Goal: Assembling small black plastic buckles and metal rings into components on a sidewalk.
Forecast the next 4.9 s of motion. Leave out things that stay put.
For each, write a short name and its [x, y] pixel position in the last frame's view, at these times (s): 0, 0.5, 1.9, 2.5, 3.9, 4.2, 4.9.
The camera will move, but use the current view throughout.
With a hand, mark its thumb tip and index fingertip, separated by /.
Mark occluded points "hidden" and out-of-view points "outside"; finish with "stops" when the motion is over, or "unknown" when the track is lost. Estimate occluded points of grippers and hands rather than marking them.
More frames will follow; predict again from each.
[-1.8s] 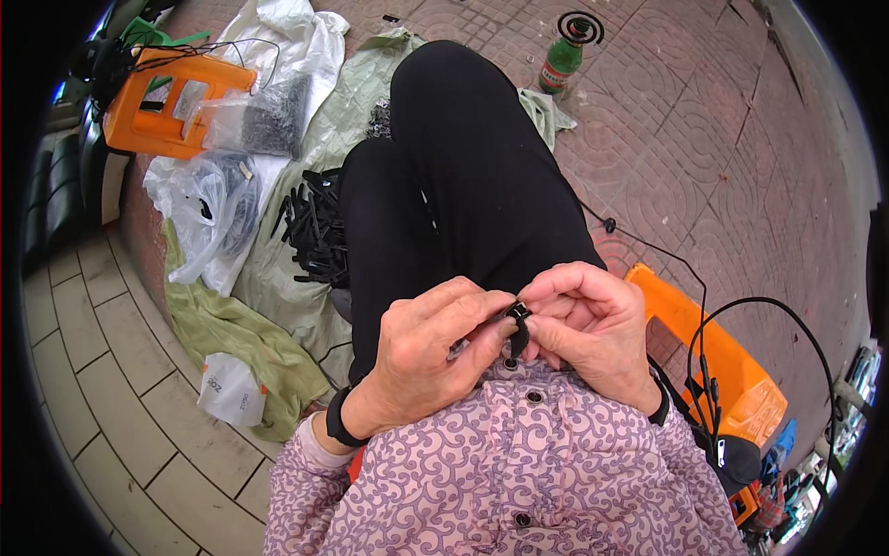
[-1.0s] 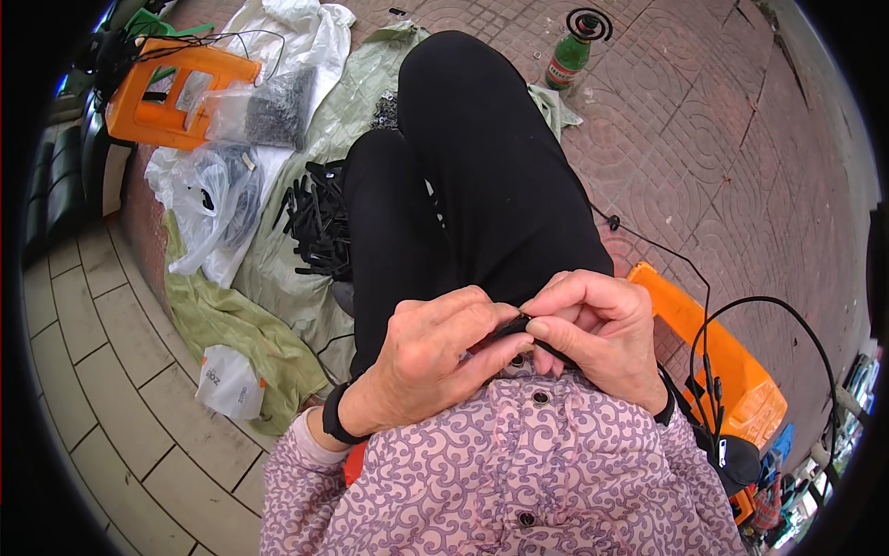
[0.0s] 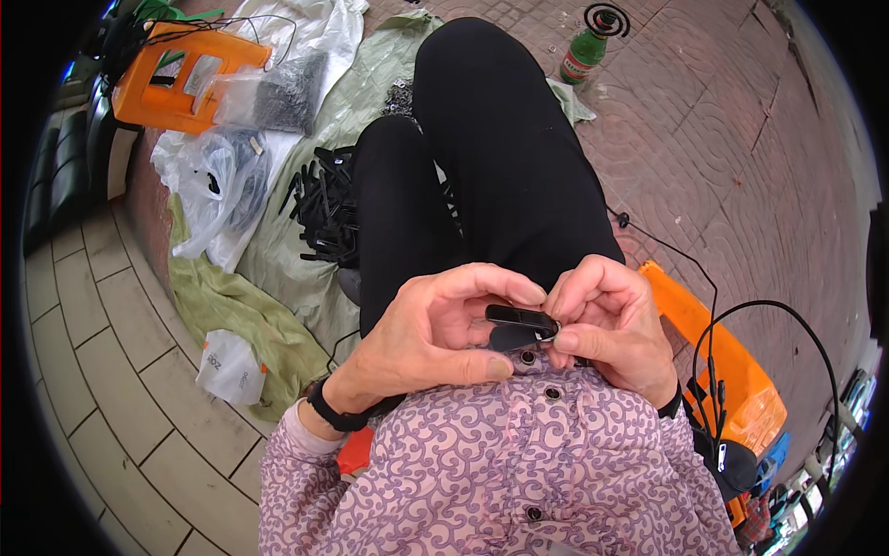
black strap with metal buckle: [525, 327] [516, 335] [529, 323] [547, 312] [561, 327] [561, 328] [553, 315]
left hand: [512, 373]/[535, 293] [512, 358]/[529, 314] [506, 334]/[504, 360] [528, 289]/[515, 300] [548, 283]/[520, 315] [546, 293]/[513, 318] [540, 322]/[526, 317]
right hand: [561, 336]/[561, 305] [547, 341]/[551, 312] [557, 327]/[545, 310] [551, 328]/[557, 282] [559, 340]/[575, 322] [560, 340]/[575, 321] [562, 323]/[570, 305]

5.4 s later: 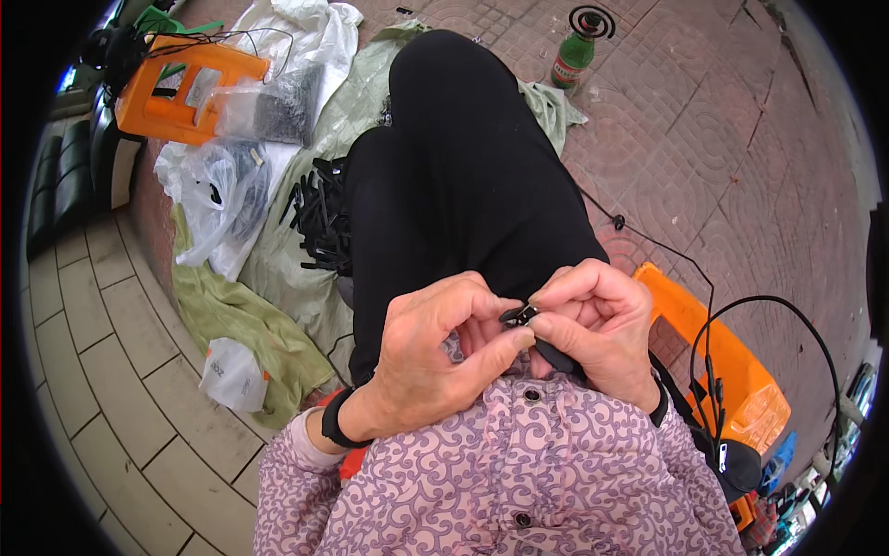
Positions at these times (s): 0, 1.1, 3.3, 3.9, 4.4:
black strap with metal buckle: [526, 318] [473, 227] [515, 201] [504, 209] [507, 231]
left hand: [520, 330]/[511, 315] [479, 239]/[480, 230] [518, 209]/[521, 194] [504, 217]/[512, 203] [498, 220]/[507, 210]
right hand: [539, 322]/[543, 302] [492, 231]/[494, 230] [531, 213]/[533, 203] [522, 219]/[525, 204] [527, 236]/[524, 237]

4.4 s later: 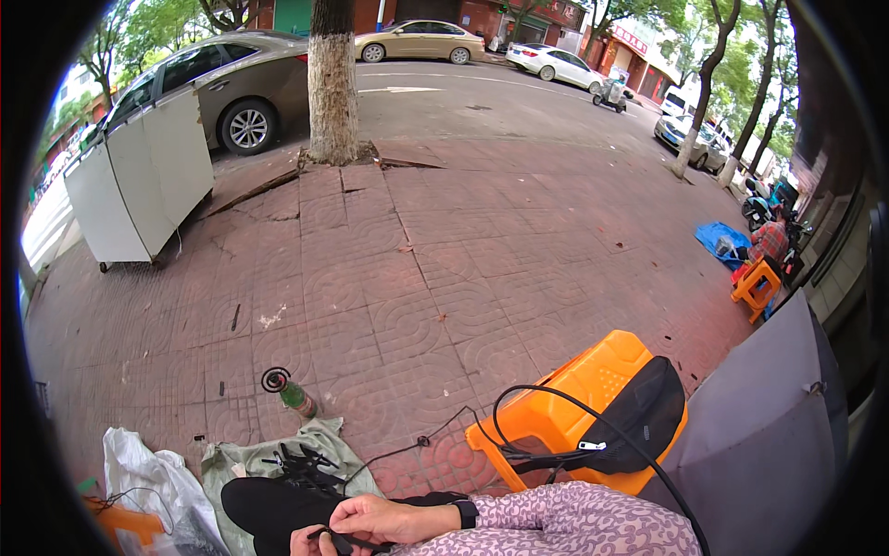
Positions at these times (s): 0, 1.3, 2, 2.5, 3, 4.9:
black strap with metal buckle: [331, 537] outside outside [338, 553] [337, 555] [341, 547]
left hand: [323, 536]/[322, 529] outside outside outside/[350, 555] outside [358, 555]/outside
right hand: [336, 532]/[340, 531] outside outside/[353, 548] outside/[349, 546] [340, 548]/[326, 540] [338, 540]/[339, 546]

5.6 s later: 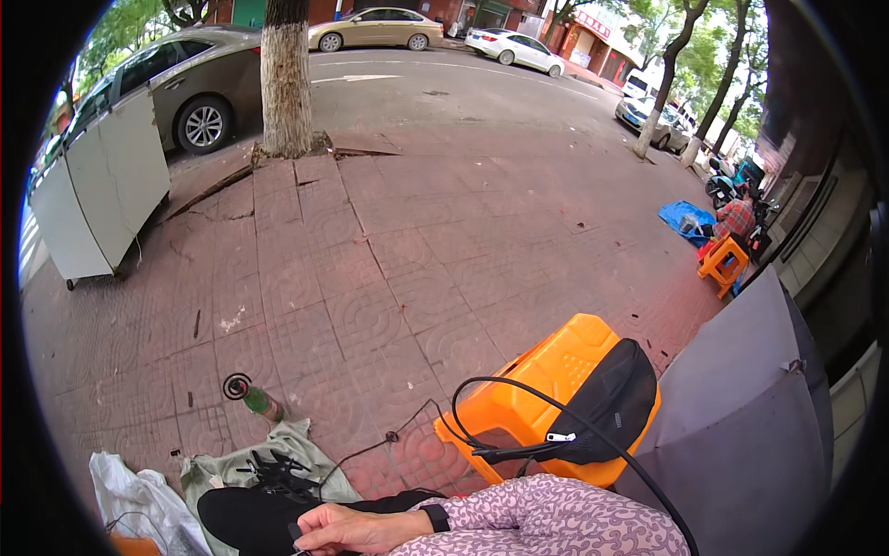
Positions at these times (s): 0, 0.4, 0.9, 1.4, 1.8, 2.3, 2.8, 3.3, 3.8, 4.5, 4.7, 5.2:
black strap with metal buckle: [297, 538] [308, 548] outside outside outside [290, 474] hidden hidden hidden hidden hidden hidden
black strap: hidden hidden hidden hidden hidden hidden [259, 555] [259, 555] [259, 555] [259, 555] [258, 555] [240, 547]
left hand: outside [303, 554]/outside outside outside outside outside unknown
right hand: [298, 545]/[314, 547] [304, 541]/[322, 541] [291, 555]/outside outside outside [289, 454]/[298, 459] [312, 487]/[313, 490] [301, 541]/[301, 544] [287, 543]/[287, 543] [269, 523]/[265, 518] [266, 531]/[264, 526] [260, 537]/[257, 533]

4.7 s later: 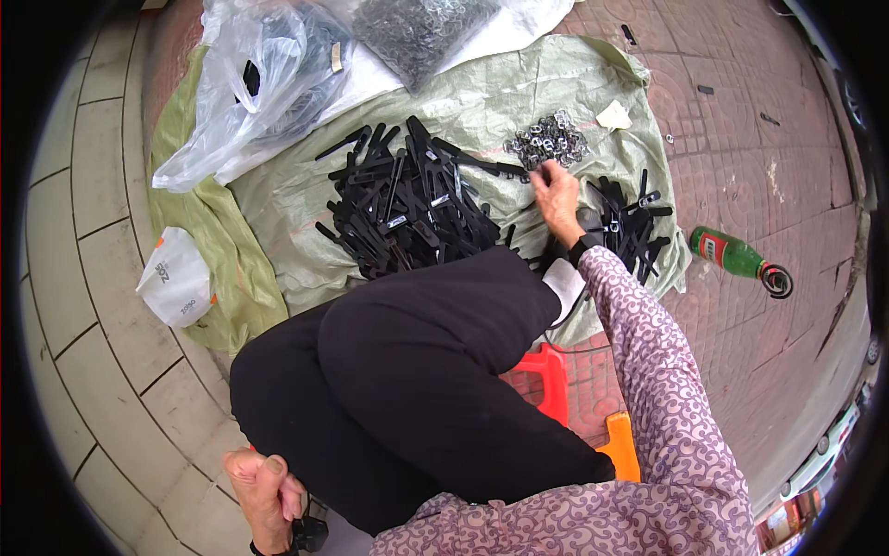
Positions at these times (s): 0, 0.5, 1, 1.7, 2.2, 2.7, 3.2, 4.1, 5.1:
black strap: [497, 167] [511, 137] [541, 165] [583, 250] outside outside outside outside outside
small metal buckle ring: hidden hidden hidden [569, 197] [473, 522] [398, 547] [364, 553] [377, 535] [384, 527]
left hand: [266, 452]/[286, 496] [262, 458]/[260, 466] [269, 464]/[265, 467] [280, 433]/[304, 472] [358, 504]/[366, 488] [387, 550]/[386, 537] [346, 553]/[358, 544] [366, 535]/[370, 525] [368, 527]/[368, 508]
right hand: [533, 172]/[540, 170] [520, 159]/[526, 155] [537, 167]/[540, 158] [577, 200]/[568, 197] [487, 528]/[483, 521] outside/[405, 541] [416, 552]/[401, 533] [436, 551]/[411, 530] [433, 537]/[431, 523]

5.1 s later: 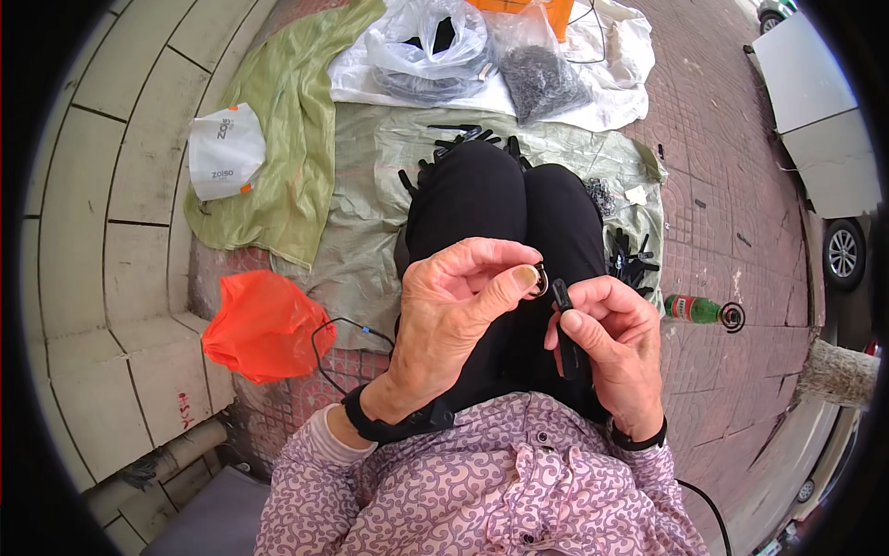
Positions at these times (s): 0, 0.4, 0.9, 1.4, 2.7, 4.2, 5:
black strap: [563, 317] [566, 315] [565, 336] [566, 337] [522, 457] [550, 365] [566, 372]
small metal buckle ring: [539, 279] [549, 285] [558, 316] [568, 332] [512, 455] [556, 371] [568, 386]
left hand: [526, 274]/[531, 255] [537, 297]/[544, 267] [541, 320]/[549, 299] [550, 338]/[556, 317] [499, 455]/[470, 462] [542, 354]/[540, 357] [572, 340]/[550, 374]
right hand: [566, 315]/[562, 304] [572, 314]/[563, 301] [570, 337]/[561, 321] [559, 348]/[579, 295] [511, 463]/[516, 447] [566, 386]/[564, 359] [565, 397]/[573, 380]

